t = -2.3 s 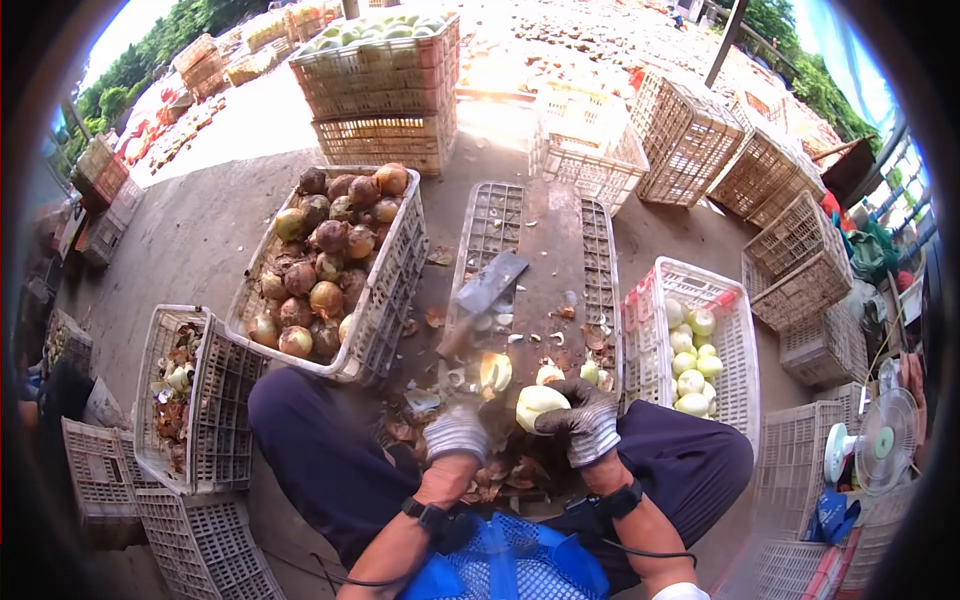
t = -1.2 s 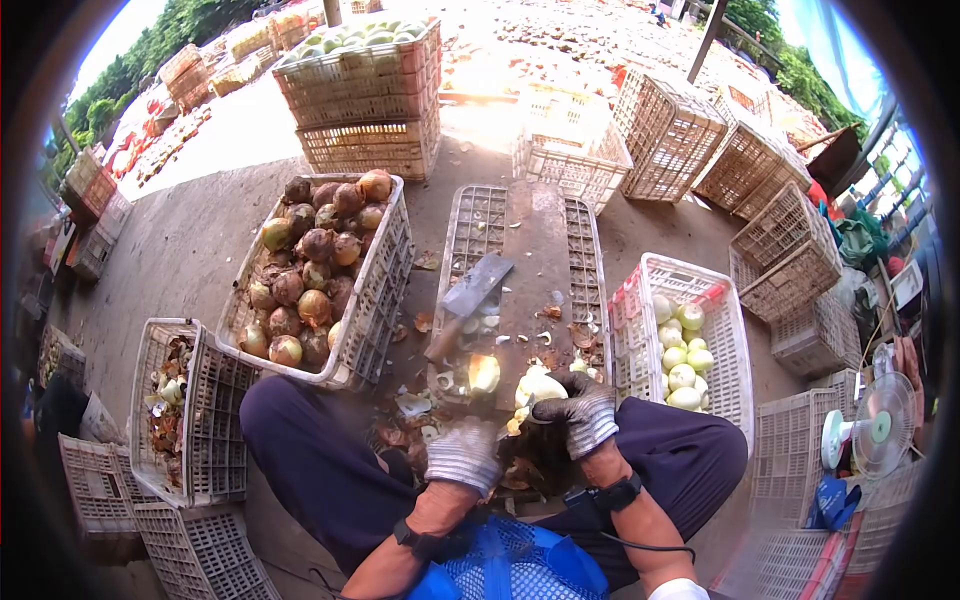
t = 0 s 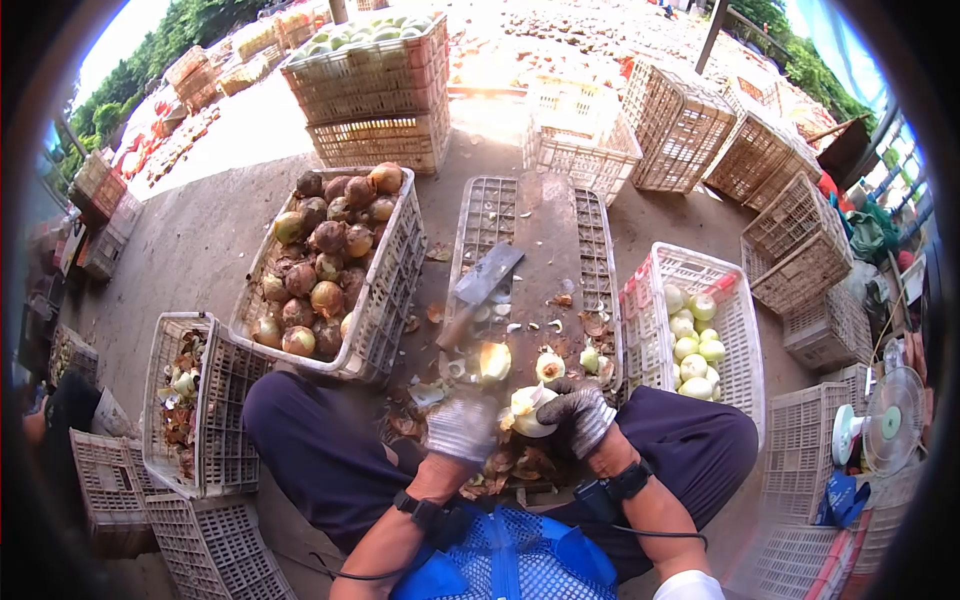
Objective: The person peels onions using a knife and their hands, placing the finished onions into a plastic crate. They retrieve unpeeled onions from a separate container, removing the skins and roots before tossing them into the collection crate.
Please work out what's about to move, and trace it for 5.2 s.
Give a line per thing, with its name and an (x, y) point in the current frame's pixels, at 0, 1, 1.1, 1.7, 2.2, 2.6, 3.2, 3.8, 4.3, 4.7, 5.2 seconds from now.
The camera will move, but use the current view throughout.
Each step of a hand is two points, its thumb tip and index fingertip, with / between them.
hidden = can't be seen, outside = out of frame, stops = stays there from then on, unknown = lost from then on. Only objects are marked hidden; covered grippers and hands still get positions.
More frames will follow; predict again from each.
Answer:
large peeled white onion: (533, 411) (535, 389) (536, 390) (541, 387) (778, 329) (755, 417) (744, 409) (727, 397) stops
small curved knife: hidden hidden hidden hidden (467, 380) (459, 344) (461, 340) (463, 335) (468, 341) stops
left hand: (493, 421)/(493, 405) (494, 425)/(495, 406) (495, 421)/(497, 405) (492, 418)/(475, 403) (489, 430)/(482, 415) (481, 395)/(464, 374) (493, 359)/(476, 353) (491, 371)/(493, 363) (502, 393)/(511, 382) (503, 401)/(511, 389) (495, 388)/(494, 379)
right hand: (550, 416)/(534, 393) (546, 389)/(540, 373) (546, 392)/(538, 369) (557, 398)/(542, 367) (798, 355)/(805, 316) (761, 422)/(777, 408) (734, 380)/(733, 352) (502, 394)/(519, 376) (514, 392)/(524, 376) (518, 393)/(525, 378) (528, 382)/(532, 360)

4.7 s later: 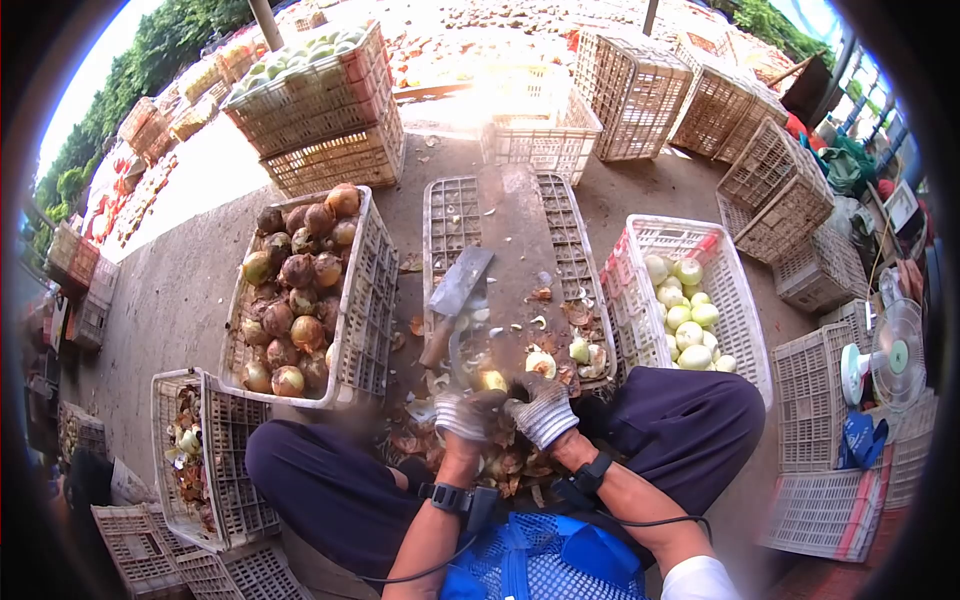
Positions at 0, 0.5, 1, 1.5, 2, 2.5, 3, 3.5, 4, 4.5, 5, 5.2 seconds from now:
pale yellow trimmed onion: (490, 384) (492, 386) (481, 389) (484, 392) (511, 385) (518, 387) (523, 394) (515, 406) (515, 395) (517, 398) stops
small curved knife: (454, 360) (449, 359) (439, 356) (442, 366) (453, 372) (471, 384) (486, 394) (499, 402) (516, 407) (518, 409) stops
left hand: (496, 410)/(503, 397) (484, 400)/(482, 391) (473, 406)/(474, 389) (488, 414)/(474, 391) (493, 409)/(490, 398) (491, 434)/(491, 419) (464, 410)/(460, 402) (498, 430)/(477, 406) (498, 421)/(490, 414) (485, 420)/(479, 415) (488, 422)/(482, 409) (499, 431)/(494, 420)
right hand: (509, 402)/(513, 385) (518, 387)/(519, 364) (526, 381)/(526, 360) (498, 432)/(498, 390) (526, 405)/(513, 388) (529, 423)/(516, 404) (535, 418)/(526, 408) (527, 424)/(518, 414) (513, 424)/(513, 403) (515, 425)/(510, 403) (524, 417)/(524, 393) (526, 415)/(528, 397)

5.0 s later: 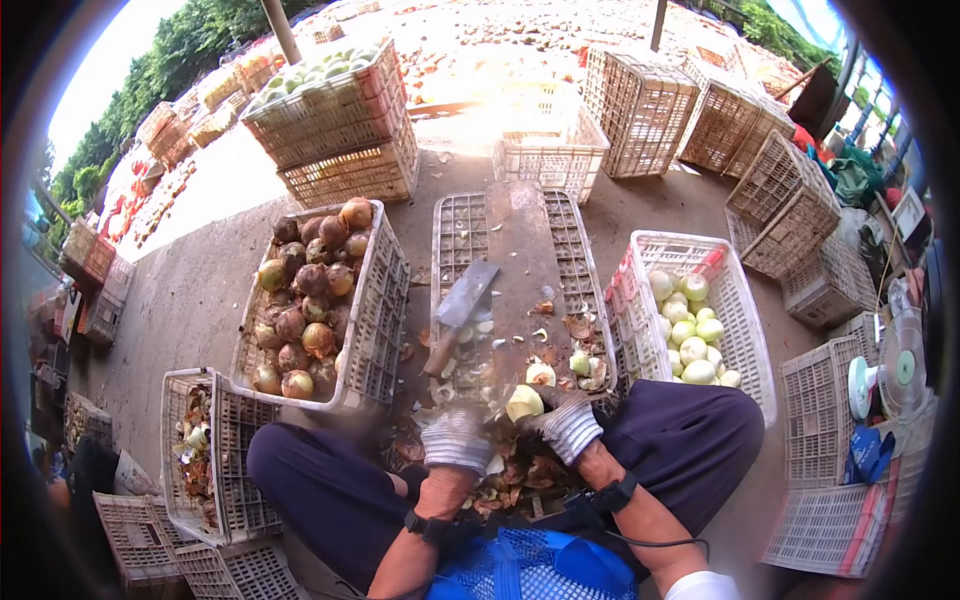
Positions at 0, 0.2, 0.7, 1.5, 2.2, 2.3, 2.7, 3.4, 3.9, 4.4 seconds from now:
pale yellow trimmed onion: (525, 403) (520, 403) (516, 404) (529, 395) (531, 395) (528, 396) (827, 338) (747, 394) (689, 359) hidden
left hand: (486, 428)/(481, 416) (497, 438)/(492, 427) (490, 419)/(486, 418) (474, 428)/(463, 422) (472, 433)/(461, 427) (471, 426)/(460, 418) (454, 406)/(450, 404) (460, 410)/(454, 403) (457, 411)/(452, 401) (445, 420)/(441, 405)
right hand: (519, 423)/(521, 400) (522, 422)/(525, 405) (515, 418)/(523, 402) (531, 414)/(528, 389) (531, 416)/(526, 401) (527, 416)/(523, 403) (829, 354)/(822, 331) (741, 407)/(752, 383) (674, 382)/(680, 366) (676, 377)/(675, 377)

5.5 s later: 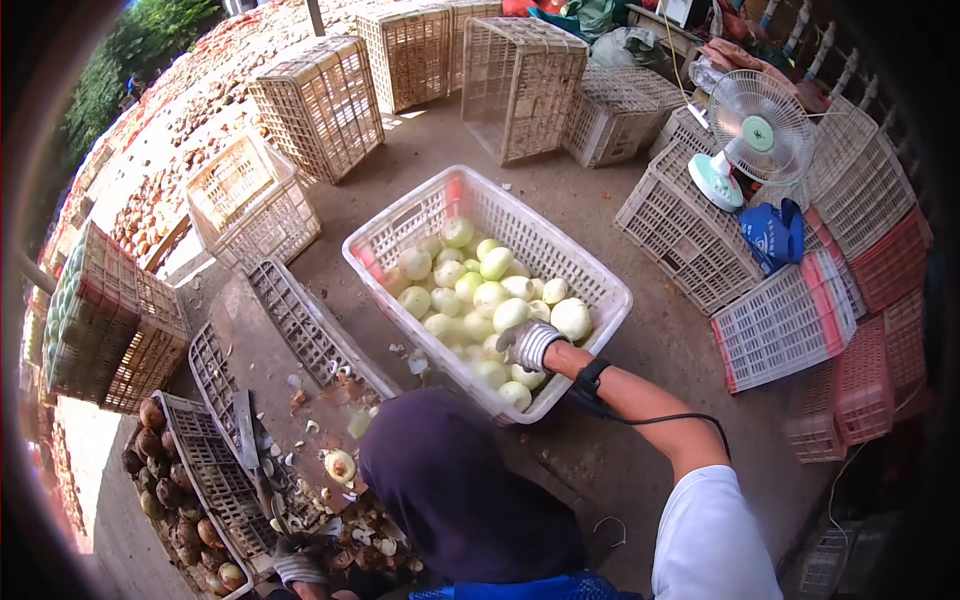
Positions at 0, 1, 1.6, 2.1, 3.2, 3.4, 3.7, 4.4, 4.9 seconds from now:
left hand: (314, 542)/(303, 539) (323, 532)/(315, 529) (319, 531)/(312, 530) (320, 545)/(306, 545) (338, 489)/(334, 480) (366, 506)/(360, 493) (281, 456)/(283, 454) (301, 506)/(299, 502) (343, 560)/(329, 551)
right hand: (505, 355)/(504, 345) (489, 352)/(493, 351) (569, 382)/(556, 373) (584, 428)/(577, 421) (363, 388)/(348, 362) (355, 410)/(352, 401) (368, 439)/(373, 426) (349, 500)/(341, 485) (355, 499)/(335, 472)

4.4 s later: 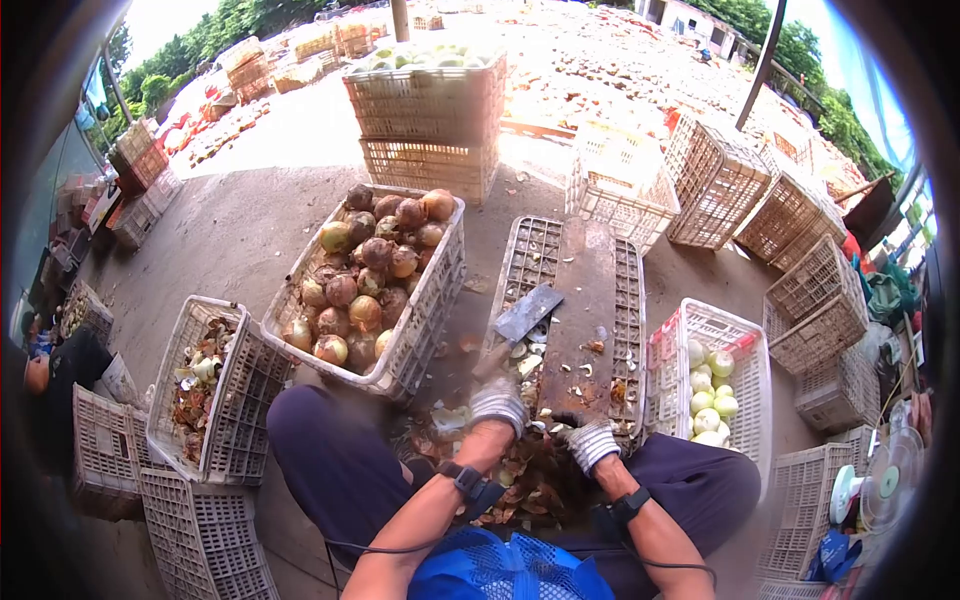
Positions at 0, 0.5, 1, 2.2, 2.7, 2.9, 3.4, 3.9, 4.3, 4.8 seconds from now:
orange-brown unpeeled onion: (365, 313) (365, 313) (365, 313) hidden hidden hidden (447, 335) (584, 397) (580, 391) (583, 382)
left hand: (513, 398)/(509, 393) (520, 463)/(513, 447) (510, 390)/(509, 383) (380, 295)/(377, 294) (381, 310)/(371, 303) (371, 330)/(355, 336) (437, 342)/(434, 330) (585, 430)/(579, 374) (507, 362)/(510, 343) (536, 365)/(531, 357)
right hand: (551, 433)/(552, 418) (542, 436)/(548, 406) (574, 401)/(574, 390) (543, 435)/(548, 428) (542, 444)/(544, 428) (539, 430)/(541, 427) (544, 415)/(538, 404) (581, 412)/(585, 387) (569, 411)/(594, 375) (577, 391)/(590, 374)

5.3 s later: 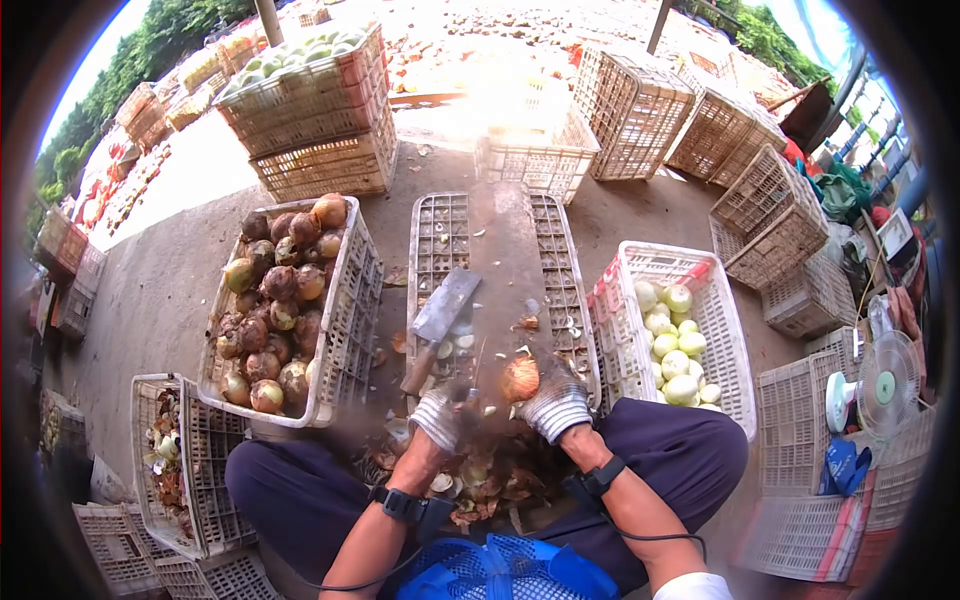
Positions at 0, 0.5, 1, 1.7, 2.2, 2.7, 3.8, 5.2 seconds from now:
orange-brown unpeeled onion: (521, 378) (521, 379) (520, 375) (531, 366) (524, 356) (526, 376) (515, 352) (503, 434)
small curved knife: (475, 375) (493, 396) (498, 402) hidden hidden hidden hidden hidden
left hand: (478, 401)/(479, 389) (491, 432)/(493, 419) (501, 439)/(487, 424) (495, 445)/(491, 449) (503, 413)/(500, 408) (504, 453)/(501, 435) (489, 409)/(486, 405) (471, 427)/(459, 380)
right hand: (519, 388)/(536, 346) (521, 393)/(538, 343) (522, 398)/(533, 359) (533, 385)/(544, 356) (520, 367)/(524, 330) (523, 401)/(533, 357) (521, 365)/(514, 357) (492, 454)/(486, 417)

